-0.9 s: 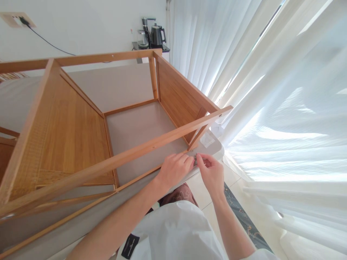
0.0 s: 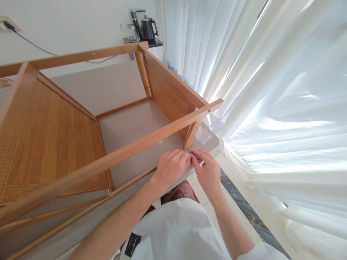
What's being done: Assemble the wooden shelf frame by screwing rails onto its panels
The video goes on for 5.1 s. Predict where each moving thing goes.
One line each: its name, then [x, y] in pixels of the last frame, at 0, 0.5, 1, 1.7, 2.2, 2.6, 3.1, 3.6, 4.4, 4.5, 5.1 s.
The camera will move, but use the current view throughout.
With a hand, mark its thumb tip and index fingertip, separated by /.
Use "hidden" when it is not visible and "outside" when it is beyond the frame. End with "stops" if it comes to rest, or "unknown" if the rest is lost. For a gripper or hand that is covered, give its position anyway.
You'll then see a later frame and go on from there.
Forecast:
left hand: [187, 157]/[186, 161] [187, 156]/[185, 162] [187, 156]/[185, 161] [186, 146]/[182, 136] [187, 146]/[182, 137] [187, 146]/[182, 137] [187, 147]/[182, 136] [187, 147]/[183, 136] [187, 147]/[178, 135] [187, 151]/[180, 143] [186, 157]/[183, 164]
right hand: [194, 156]/[191, 154] [194, 155]/[190, 153] [194, 158]/[188, 153] [194, 153]/[194, 148] [195, 152]/[200, 141] [193, 152]/[201, 141] [193, 154]/[200, 143] [192, 153]/[191, 152] [195, 154]/[196, 156] [197, 153]/[197, 155] [191, 150]/[191, 155]

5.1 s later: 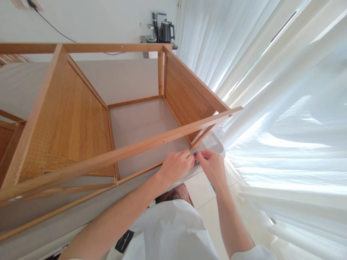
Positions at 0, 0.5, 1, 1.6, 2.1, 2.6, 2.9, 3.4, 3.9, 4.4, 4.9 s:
left hand: [192, 158]/[188, 164] [192, 158]/[187, 164] [192, 157]/[187, 163] [191, 156]/[191, 159] [196, 147]/[189, 134] [197, 145]/[193, 135] [198, 145]/[193, 135] [198, 145]/[193, 135] [198, 146]/[193, 135] [199, 146]/[193, 135] [197, 162]/[190, 161]
right hand: [198, 152]/[196, 157] [198, 152]/[196, 156] [199, 153]/[197, 154] [199, 158]/[194, 155] [199, 158]/[193, 155] [200, 156]/[198, 153] [201, 156]/[198, 154] [201, 156]/[199, 150] [200, 155]/[197, 152] [203, 158]/[200, 156] [200, 154]/[200, 153]

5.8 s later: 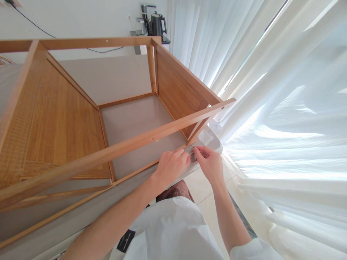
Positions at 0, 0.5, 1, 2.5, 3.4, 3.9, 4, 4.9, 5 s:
left hand: [186, 155]/[183, 161] [186, 155]/[182, 161] [187, 155]/[183, 161] [194, 142]/[189, 133] [195, 142]/[189, 132] [193, 150]/[189, 146] [194, 156]/[190, 156] [186, 155]/[183, 157] [187, 156]/[183, 157]
right hand: [195, 149]/[193, 151] [195, 148]/[193, 149] [194, 156]/[189, 153] [197, 150]/[196, 145] [196, 151]/[194, 150] [196, 151]/[195, 153] [196, 150]/[195, 152] [194, 146]/[193, 153] [194, 147]/[193, 153]

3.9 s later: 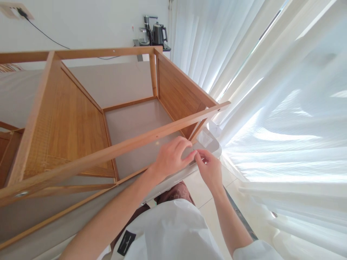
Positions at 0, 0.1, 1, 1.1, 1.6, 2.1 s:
left hand: [193, 150]/[189, 147] [194, 157]/[190, 156] [186, 156]/[184, 158] stops

